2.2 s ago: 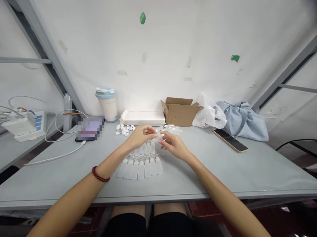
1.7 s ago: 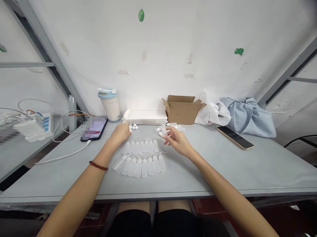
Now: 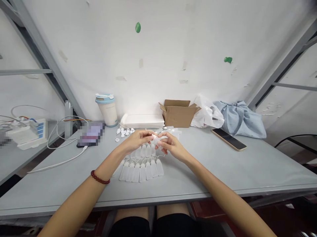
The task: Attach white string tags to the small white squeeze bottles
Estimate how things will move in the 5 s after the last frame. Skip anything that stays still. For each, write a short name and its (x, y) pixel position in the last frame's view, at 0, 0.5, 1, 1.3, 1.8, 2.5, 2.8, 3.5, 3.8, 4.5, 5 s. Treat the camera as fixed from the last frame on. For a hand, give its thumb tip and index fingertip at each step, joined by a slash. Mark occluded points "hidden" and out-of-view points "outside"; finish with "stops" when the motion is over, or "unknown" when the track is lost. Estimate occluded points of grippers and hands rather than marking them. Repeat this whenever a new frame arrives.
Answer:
small white squeeze bottle: (157, 141) (158, 140) (157, 139) (154, 144) (155, 147) (155, 147) (157, 145) (159, 139) (160, 137) (170, 132) hidden
white string tag cap: (154, 137) (155, 136) (154, 136) (152, 142) (152, 144) (153, 145) (153, 142) (154, 139) (156, 135) (165, 129) hidden
left hand: (156, 137)/(157, 140) (155, 136)/(157, 132) (154, 136)/(155, 138) (151, 141)/(152, 141) (152, 144)/(154, 147) (153, 141)/(152, 148) (153, 141)/(156, 144) (154, 138)/(152, 146) (158, 136)/(157, 140) (126, 130)/(127, 132) (127, 133)/(130, 131)
right hand: (159, 142)/(159, 139) (160, 140)/(161, 137) (159, 142)/(160, 139) (157, 146)/(158, 144) (157, 147)/(159, 145) (156, 146)/(159, 144) (158, 144)/(160, 142) (155, 140)/(155, 141) (158, 136)/(160, 143) (167, 130)/(167, 130) (156, 142)/(152, 142)

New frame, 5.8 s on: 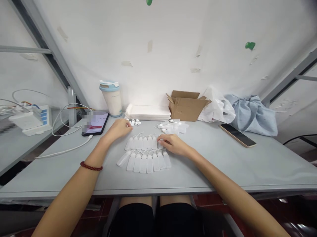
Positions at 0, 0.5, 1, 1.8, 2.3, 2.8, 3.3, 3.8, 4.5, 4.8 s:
small white squeeze bottle: (159, 143) (159, 143) (159, 141) (162, 133) (162, 134) (162, 133) (163, 134) (165, 135) (164, 132) (166, 133)
white string tag cap: (131, 126) (151, 131) (154, 131) (157, 131) (158, 133) (157, 131) (158, 132) (160, 134) stops
left hand: (132, 128)/(130, 130) (153, 130)/(153, 130) (155, 132)/(155, 133) (159, 134)/(159, 132) (160, 133)/(159, 137) (160, 130)/(157, 138) (160, 132)/(155, 140) (161, 136)/(160, 140) (161, 132)/(159, 140) (162, 135)/(160, 138)
right hand: (161, 141)/(158, 144) (162, 138)/(160, 137) (163, 141)/(158, 142) (165, 133)/(165, 134) (164, 133)/(163, 136) (165, 133)/(162, 131) (164, 134)/(162, 133) (166, 129)/(171, 137) (166, 130)/(164, 132) (167, 128)/(173, 136)

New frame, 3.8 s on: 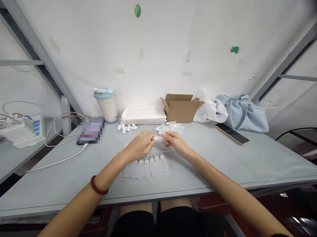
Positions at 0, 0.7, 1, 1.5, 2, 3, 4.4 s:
small white squeeze bottle: (160, 138) (160, 136) (162, 136) (161, 136) (173, 123) hidden hidden
small white squeeze bottle: (164, 164) (164, 164) (164, 164) (164, 164) (164, 164) (164, 163) (155, 135)
white string tag cap: (156, 138) (156, 135) (157, 137) (156, 137) (168, 121) hidden hidden
white string tag cap: hidden hidden hidden hidden hidden (126, 131) (151, 130)
left hand: (156, 140)/(156, 143) (157, 136)/(155, 144) (157, 139)/(156, 142) (157, 139)/(155, 145) (123, 131)/(126, 130) (126, 134)/(127, 133) (151, 129)/(147, 127)
right hand: (161, 133)/(166, 140) (161, 134)/(159, 136) (162, 131)/(169, 139) (161, 133)/(167, 141) (174, 122)/(171, 121) (167, 160)/(175, 165) (154, 138)/(159, 140)

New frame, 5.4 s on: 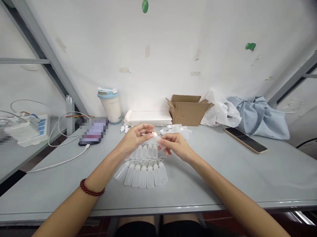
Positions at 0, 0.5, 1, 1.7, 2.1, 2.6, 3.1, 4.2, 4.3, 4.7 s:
small white squeeze bottle: (158, 138) (160, 137) (159, 140) (159, 140) (160, 139) (160, 139) (162, 137) (163, 140) (163, 139) (180, 125)
white string tag cap: (154, 134) (156, 134) (156, 136) (156, 138) (156, 137) (156, 137) (159, 135) (160, 135) (160, 135) (174, 123)
left hand: (155, 134)/(155, 128) (156, 133)/(153, 142) (156, 135)/(158, 139) (157, 136)/(155, 143) (157, 135)/(155, 142) (158, 136)/(155, 146) (158, 134)/(156, 143) (158, 137)/(156, 146) (159, 138)/(159, 143) (133, 128)/(136, 127)
right hand: (159, 139)/(160, 147) (158, 140)/(160, 144) (159, 140)/(161, 148) (159, 138)/(159, 146) (161, 137)/(158, 142) (163, 135)/(160, 142) (164, 134)/(162, 141) (161, 133)/(164, 144) (160, 134)/(165, 145) (177, 124)/(177, 123)

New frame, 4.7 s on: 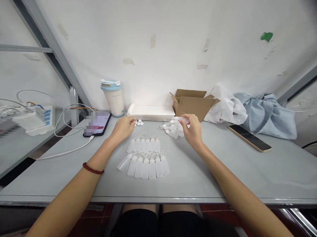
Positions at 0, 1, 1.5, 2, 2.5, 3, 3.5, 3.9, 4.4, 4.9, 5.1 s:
small white squeeze bottle: (158, 145) (158, 145) (158, 145) (165, 135) (163, 135) (163, 134) (163, 133) (163, 133) (162, 134) (160, 135) (159, 134)
white string tag cap: hidden (146, 128) (150, 130) (155, 131) (157, 132) (157, 133) (158, 132) stops
left hand: (136, 122)/(138, 122) (149, 130)/(146, 129) (155, 133)/(151, 132) (157, 134)/(156, 131) (159, 133)/(156, 138) (159, 134)/(159, 135) (160, 133)/(161, 132) (159, 129)/(158, 135) (160, 130)/(158, 137) (158, 130)/(155, 136) (158, 127)/(157, 128)
right hand: (180, 120)/(180, 119) (171, 146)/(172, 149) (158, 146)/(162, 146) (166, 137)/(168, 136) (165, 137)/(166, 135) (166, 136)/(164, 133) (167, 132)/(164, 137) (168, 130)/(164, 134) (166, 132)/(162, 129) (163, 132)/(157, 128) (162, 134)/(155, 131)

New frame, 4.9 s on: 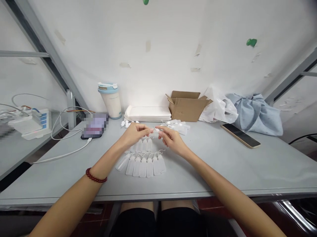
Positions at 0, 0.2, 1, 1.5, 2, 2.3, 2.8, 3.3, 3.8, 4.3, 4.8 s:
small white squeeze bottle: (157, 134) (155, 134) (159, 136) (159, 136) (160, 137) (160, 133) (160, 132) (159, 135) (160, 133) (161, 134) (174, 126)
white string tag cap: (155, 131) (154, 129) (155, 134) (155, 134) (156, 135) (155, 132) (155, 132) (153, 135) (155, 131) (157, 133) (169, 123)
left hand: (154, 130)/(152, 136) (154, 127)/(153, 128) (157, 136)/(158, 137) (159, 135)/(159, 138) (159, 133)/(159, 140) (155, 129)/(150, 139) (158, 129)/(155, 138) (159, 139)/(156, 141) (156, 128)/(154, 139) (159, 132)/(157, 140) (138, 127)/(143, 126)
right hand: (159, 132)/(154, 128) (158, 134)/(152, 131) (159, 133)/(157, 131) (159, 133)/(158, 132) (160, 132)/(159, 130) (157, 136)/(157, 130) (163, 129)/(163, 138) (162, 130)/(166, 141) (159, 134)/(157, 132) (164, 128)/(165, 137) (173, 127)/(173, 127)

